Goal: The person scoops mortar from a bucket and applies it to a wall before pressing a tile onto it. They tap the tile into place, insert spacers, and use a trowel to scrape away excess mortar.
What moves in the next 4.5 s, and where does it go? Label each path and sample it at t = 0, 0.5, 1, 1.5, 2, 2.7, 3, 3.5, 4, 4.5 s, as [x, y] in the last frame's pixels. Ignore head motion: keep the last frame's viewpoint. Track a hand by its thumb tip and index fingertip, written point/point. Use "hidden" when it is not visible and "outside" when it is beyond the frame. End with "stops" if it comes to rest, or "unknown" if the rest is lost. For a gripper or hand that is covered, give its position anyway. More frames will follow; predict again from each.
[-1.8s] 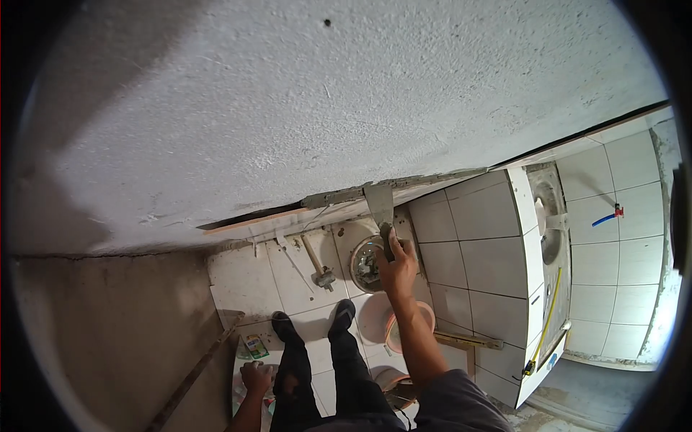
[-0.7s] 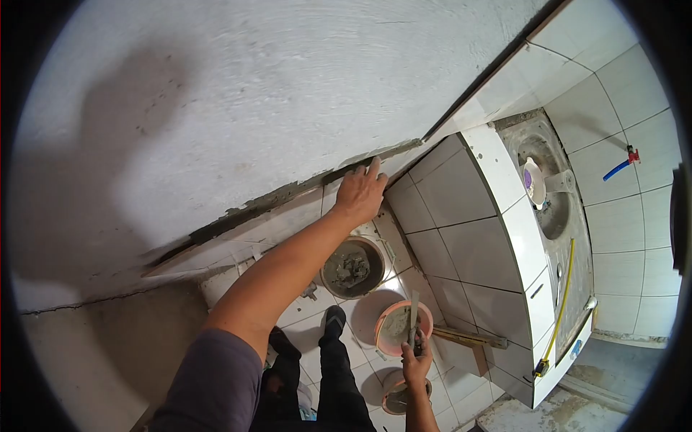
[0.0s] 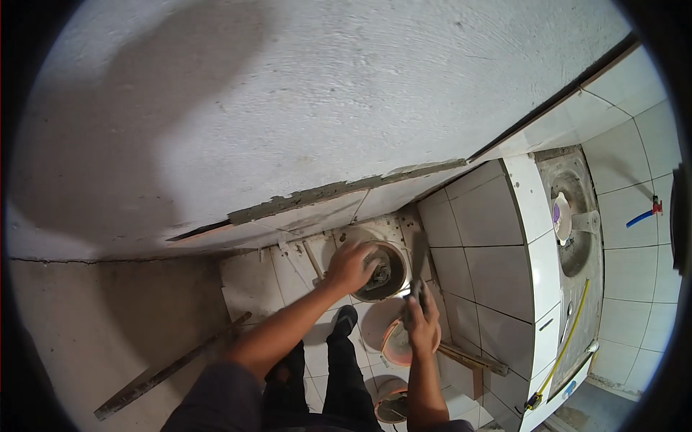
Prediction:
metal putty knife: [417, 270] [350, 216] [256, 236] [303, 231] [297, 235] [298, 235] [333, 246] [281, 249] [256, 261] [283, 313]
left hand: [373, 267]/[370, 251] [243, 378]/[239, 372] [238, 355]/[234, 348] [225, 364]/[221, 359] [229, 361]/[225, 355] [228, 365]/[225, 359] [226, 364]/[223, 359] [227, 364]/[223, 359] [228, 359]/[225, 355] [207, 308]/[204, 305]
right hand: [413, 299]/[417, 283] [335, 244]/[342, 234] [247, 270]/[257, 257] [300, 265]/[308, 250] [300, 270]/[307, 247] [294, 265]/[302, 253] [326, 266]/[331, 256] [281, 276]/[288, 266] [260, 286]/[265, 276] [282, 331]/[286, 324]

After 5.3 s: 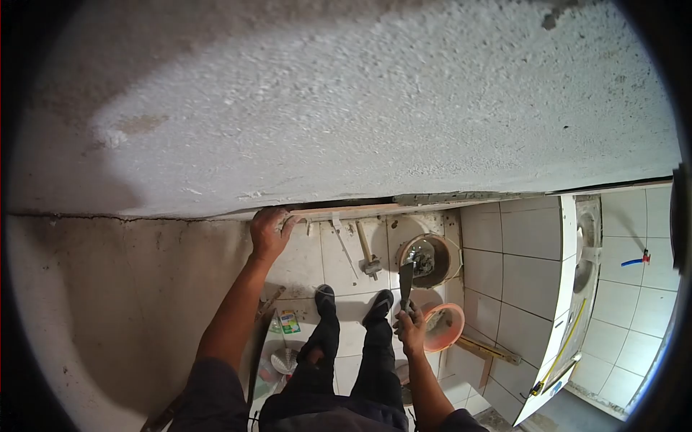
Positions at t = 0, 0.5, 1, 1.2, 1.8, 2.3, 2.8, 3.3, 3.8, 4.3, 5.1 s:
metal putty knife: [405, 292] [450, 278] [451, 218] [447, 216] [448, 212] [447, 211] [446, 211] [439, 232] [449, 238] [424, 275] hidden
large white wall tile: [341, 213] [362, 209] [352, 210] [350, 210] [352, 208] [351, 209] [352, 210] [349, 212] [342, 214] [385, 211] [363, 260]
left hand: [297, 217]/[288, 212] [377, 228]/[377, 217] [396, 212]/[390, 201] [398, 212]/[392, 201] [394, 210]/[385, 206] [395, 209]/[387, 206] [393, 209]/[387, 206] [387, 212]/[385, 206] [375, 214]/[377, 210] [380, 214]/[377, 210] [375, 273]/[373, 268]
right hand: [403, 313]/[405, 303] [430, 291]/[433, 288] [422, 210]/[430, 211] [419, 208]/[432, 205] [418, 206]/[433, 203] [418, 206]/[433, 204] [420, 210]/[430, 209] [428, 266]/[443, 246] [427, 264]/[441, 247] [413, 281]/[419, 281] [392, 271]/[390, 267]

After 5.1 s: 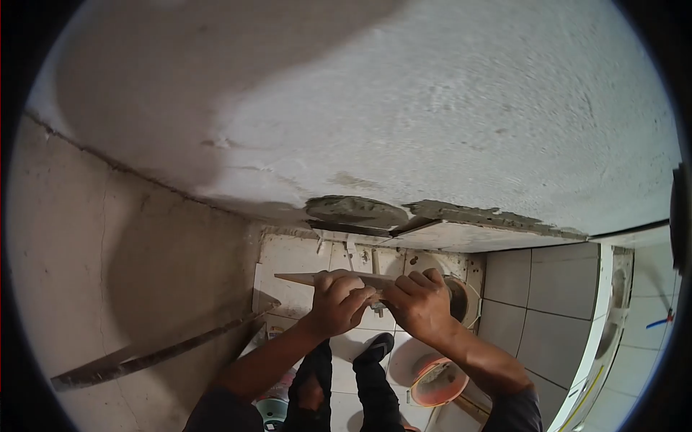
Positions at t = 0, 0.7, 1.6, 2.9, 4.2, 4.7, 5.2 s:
large white wall tile: [362, 283] [355, 212] [341, 208] [353, 211] stops
left hand: [371, 301]/[370, 292] [347, 243]/[337, 238] [335, 230]/[333, 229] [333, 224]/[340, 238] stops
right hand: [393, 301]/[391, 295] [410, 255]/[422, 238] [376, 225]/[379, 211] [397, 224]/[406, 207] [384, 228]/[401, 210] [385, 223]/[402, 206] [389, 220]/[397, 204]

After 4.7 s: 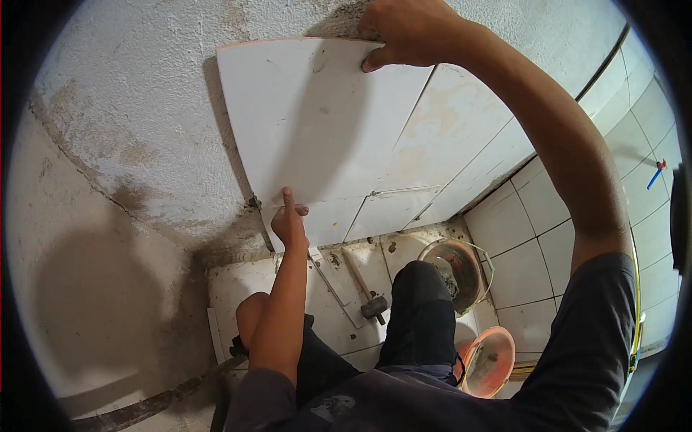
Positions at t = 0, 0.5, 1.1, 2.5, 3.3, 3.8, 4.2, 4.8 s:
large white wall tile: [317, 119] [317, 119] [318, 121] [316, 123] [318, 118] [320, 119] [320, 120] [317, 141]
left hand: [285, 188]/[300, 211] [286, 189]/[299, 209] [286, 186]/[250, 182] [282, 179]/[252, 186] [295, 149]/[236, 149] stops
right hand: [373, 63]/[386, 38] [375, 63]/[378, 40] [373, 64]/[385, 42] [376, 67]/[387, 43] [372, 64]/[382, 40] [421, 115]/[432, 111] [368, 192]/[373, 193] [347, 302]/[352, 299]

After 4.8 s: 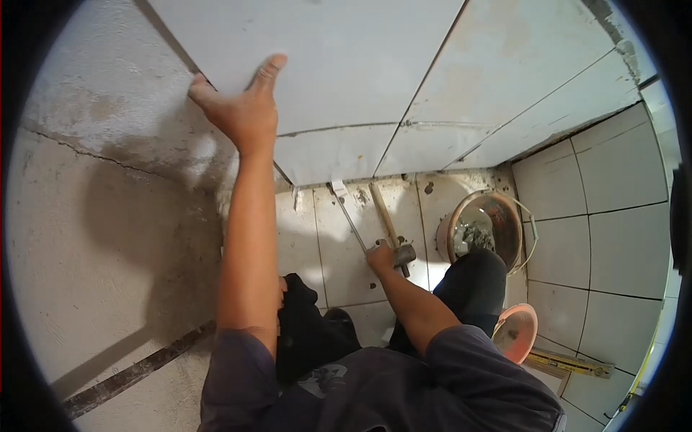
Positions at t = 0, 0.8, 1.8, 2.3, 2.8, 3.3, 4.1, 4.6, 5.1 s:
large white wall tile: [319, 49] [321, 64] [322, 58] [325, 61] [317, 37] [316, 15] [318, 14] [309, 10] [293, 23]
left hand: [286, 54]/[205, 70] [278, 53]/[207, 67] [273, 57]/[214, 66] [274, 55]/[216, 64] [279, 52]/[213, 63] [276, 55]/[207, 67] [283, 56]/[207, 69] [270, 61]/[226, 71] [261, 60]/[227, 73]
right hand: [370, 249]/[376, 244] [358, 198]/[356, 187] [355, 195]/[353, 191] [369, 190]/[370, 186] [366, 191]/[369, 189] [392, 130]/[393, 134] [426, 93]/[445, 92] outside unknown

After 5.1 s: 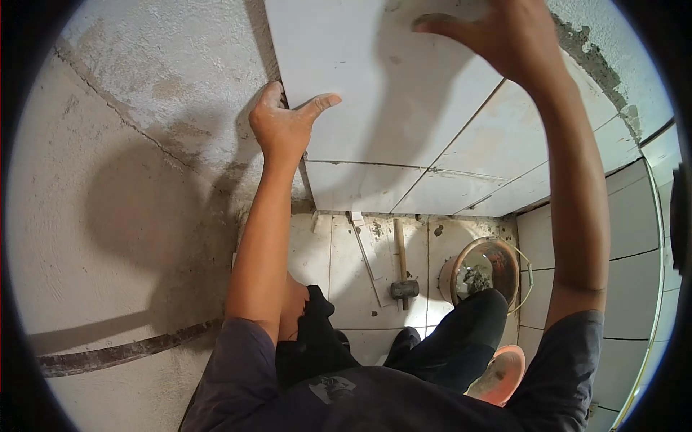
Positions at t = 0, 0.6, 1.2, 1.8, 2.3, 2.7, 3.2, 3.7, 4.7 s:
large white wall tile: [378, 76] [364, 76] [360, 63] [345, 70] [346, 70] [346, 69] [347, 69] [349, 70] [401, 68]
small tile spacer: hidden hidden [309, 207] [293, 195] [315, 168] [309, 163] [313, 163] [318, 164] hidden
left hand: [338, 95]/[302, 96] [303, 215]/[299, 215] [310, 212]/[306, 208] [293, 195]/[294, 194] [317, 172]/[311, 174] [311, 167]/[307, 170] [314, 166]/[308, 170] [320, 165]/[311, 170] [308, 150]/[293, 155]
right hand: [431, 16]/outside [443, 14]/outside [436, 23]/outside [418, 22]/outside [415, 25]/outside [415, 23]/outside [416, 24]/outside [420, 26]/outside [552, 23]/[546, 11]

